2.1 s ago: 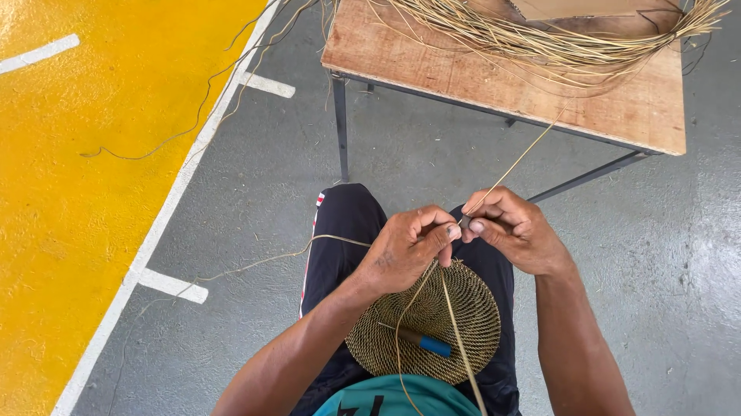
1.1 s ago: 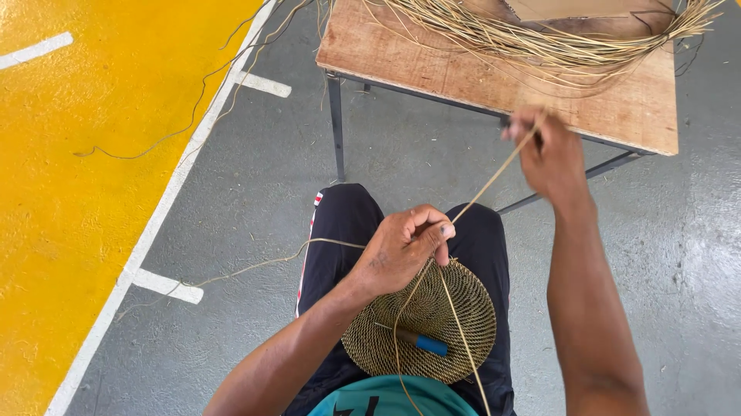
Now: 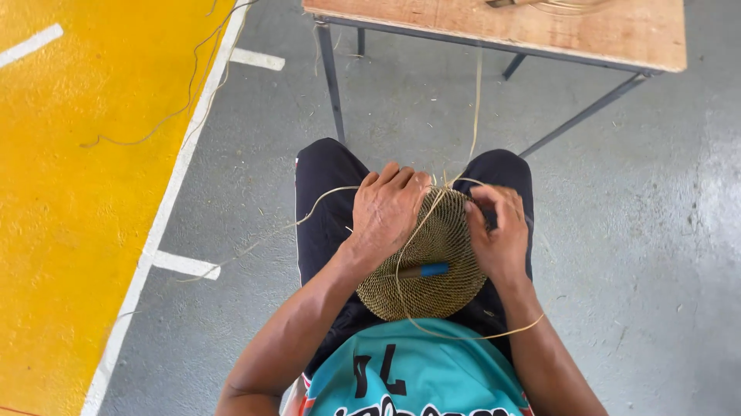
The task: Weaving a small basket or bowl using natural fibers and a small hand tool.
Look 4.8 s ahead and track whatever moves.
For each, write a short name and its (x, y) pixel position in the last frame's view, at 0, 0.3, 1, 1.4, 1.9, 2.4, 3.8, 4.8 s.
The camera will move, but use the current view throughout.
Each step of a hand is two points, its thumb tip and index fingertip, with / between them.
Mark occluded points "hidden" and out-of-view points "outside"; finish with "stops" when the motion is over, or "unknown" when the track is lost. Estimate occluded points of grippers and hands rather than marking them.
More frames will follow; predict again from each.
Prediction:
long pale fiber strand: (509, 202) (514, 189) (538, 196) (471, 228) (435, 194) (446, 151) (495, 196) (490, 184)
left hand: (427, 188)/(422, 183) (420, 180)/(418, 170) (420, 187)/(429, 174) (423, 182)/(428, 173) (422, 183)/(429, 170) (422, 185)/(430, 174) (414, 187)/(421, 177) (417, 186)/(426, 172)
right hand: (469, 204)/(476, 191) (440, 201)/(445, 187) (422, 249)/(412, 248) (373, 412)/(370, 404) (452, 212)/(454, 198) (452, 156)/(452, 155) (444, 166)/(442, 159) (439, 171)/(436, 173)

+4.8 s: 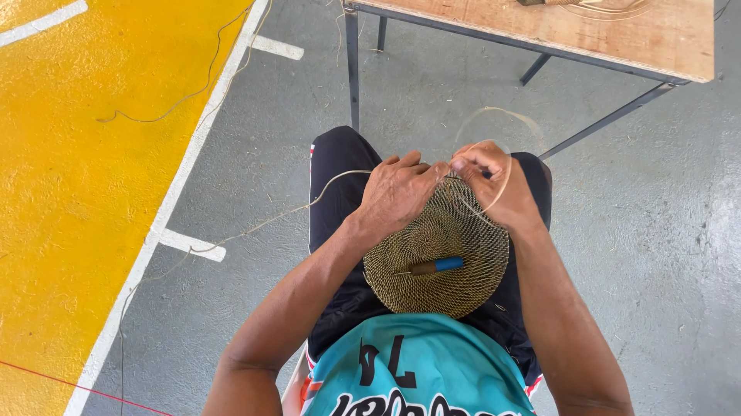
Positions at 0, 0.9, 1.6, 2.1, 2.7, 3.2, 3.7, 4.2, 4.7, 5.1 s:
long pale fiber strand: (507, 179) (505, 173) (557, 175) (479, 247) (511, 387) (512, 366) (507, 203) (573, 185) (546, 161) (489, 127)
left hand: (432, 179)/(442, 165) (436, 187)/(444, 171) (426, 176)/(439, 170) (429, 176)/(433, 170) (432, 175)/(437, 168) (432, 169)/(435, 163) (447, 186)/(449, 165) (437, 183)/(431, 168) stops
right hand: (455, 164)/(452, 166) (425, 228)/(431, 201) (398, 261)/(391, 244) (403, 309)/(395, 315) (391, 323)/(380, 318) (446, 344)/(436, 330) (456, 189)/(461, 181) (458, 186)/(463, 180) (443, 189)/(448, 184) (452, 161)/(456, 157)

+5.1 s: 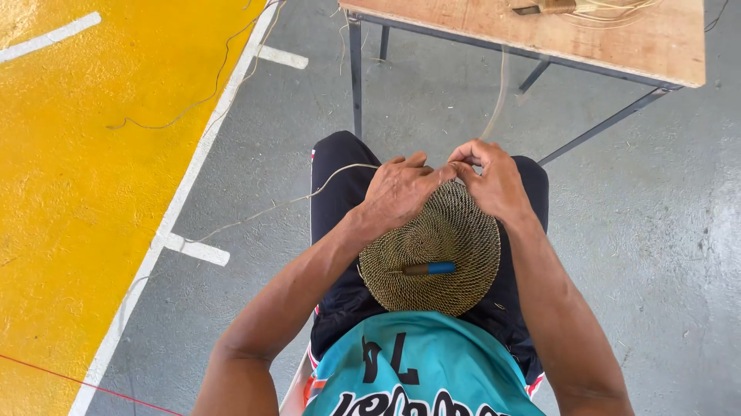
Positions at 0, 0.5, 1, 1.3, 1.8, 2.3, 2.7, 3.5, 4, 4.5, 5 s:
long pale fiber strand: (489, 129) (448, 152) (460, 122) (520, 197) (522, 194) (524, 193) (511, 178) (495, 153) (502, 164) (495, 142) (505, 113)
left hand: (435, 179)/(448, 166) (430, 180)/(447, 165) (429, 189)/(448, 174) (433, 188)/(440, 172) (430, 190)/(438, 177) (429, 187)/(436, 175) (425, 188)/(432, 175) (425, 184)/(426, 174) (426, 185)/(425, 177) stops
right hand: (453, 163)/(457, 159) (446, 188)/(448, 182) (439, 128)/(430, 118) (464, 153)/(464, 152) (456, 165)/(455, 162) (455, 164)/(453, 161) (446, 171)/(444, 170) (438, 172)/(439, 173) (445, 204)/(440, 193) (417, 240)/(420, 209) (442, 263)/(435, 239)

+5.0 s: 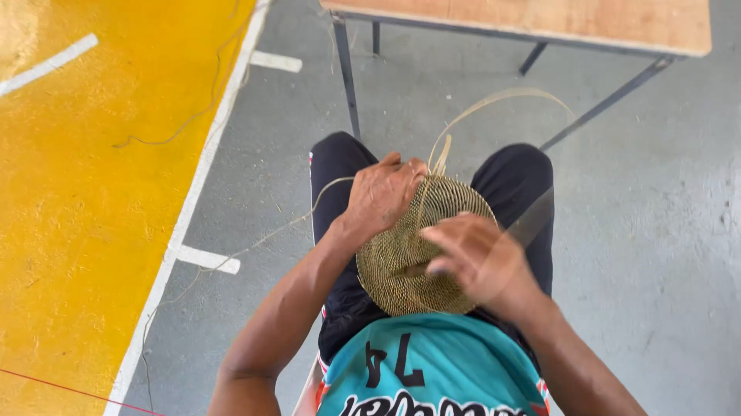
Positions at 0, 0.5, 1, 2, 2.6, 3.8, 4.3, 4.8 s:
long pale fiber strand: (492, 101) (543, 126) (514, 116) (490, 317) (440, 225) (436, 153) (438, 112) (431, 130)
left hand: (423, 175)/(417, 174) (426, 184)/(434, 169) (423, 183)/(440, 171) (418, 181)/(433, 169) (409, 181)/(422, 169) (425, 166)/(441, 154) (426, 171)/(446, 145) (421, 169)/(444, 134)
right hand: (438, 259)/(429, 235) (445, 192)/(445, 189) (444, 168)/(445, 163) (376, 394)/(374, 382) (457, 244)/(448, 225) (437, 177)/(442, 168) (453, 225)/(448, 228) (434, 188)/(430, 179)

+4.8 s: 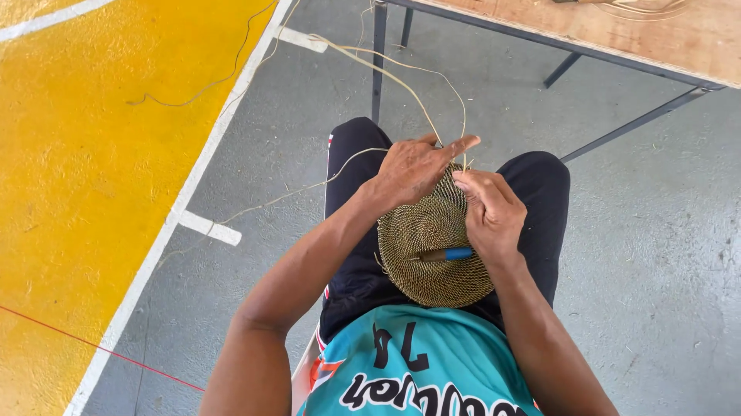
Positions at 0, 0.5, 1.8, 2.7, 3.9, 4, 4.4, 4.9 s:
long pale fiber strand: (464, 127) (525, 251) (507, 218) (537, 196) (494, 144) (510, 165) (513, 172) (509, 132)
left hand: (443, 167)/(471, 135) (440, 168)/(480, 142) (440, 175)/(440, 155) (443, 180)/(441, 164) (445, 165)/(444, 161) (442, 172)/(450, 166) (452, 182)/(444, 180) (441, 183)/(447, 171)
right hand: (458, 185)/(457, 176) (683, 382)/(675, 317) (478, 160)/(479, 156) (479, 149)/(480, 149) (525, 184)/(539, 175) (482, 194)/(489, 185) (479, 192)/(482, 185) (474, 187)/(478, 181)

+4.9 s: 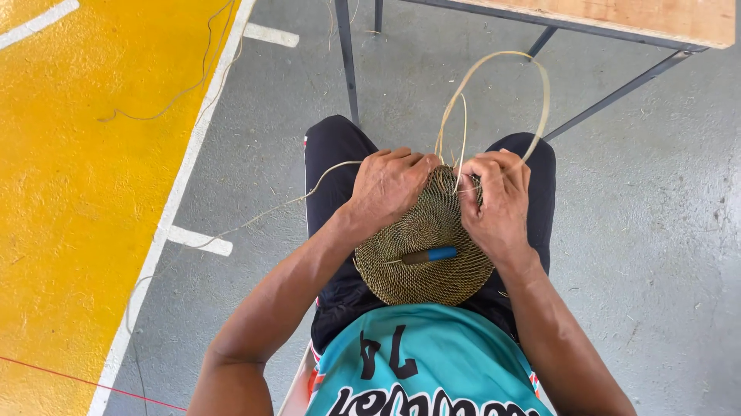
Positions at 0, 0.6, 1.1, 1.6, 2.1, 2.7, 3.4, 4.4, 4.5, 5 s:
long pale fiber strand: (492, 116) (472, 117) (479, 116) (455, 119) (462, 127) (440, 120) (440, 114) (444, 141) (443, 141) (436, 160)
left hand: (426, 174)/(432, 162) (435, 176)/(437, 165) (429, 175)/(433, 166) (429, 177)/(446, 165) (430, 177)/(445, 165) (426, 172)/(443, 157) (419, 171)/(438, 155) (426, 172)/(441, 143) stops
right hand: (460, 176)/(464, 170) (457, 164)/(457, 162) (453, 142)/(457, 142) (471, 153)/(470, 156) (461, 163)/(461, 164) (429, 184)/(434, 172) (445, 170)/(449, 161) (437, 186)/(433, 179) (437, 182)/(433, 182) (427, 208)/(427, 192)

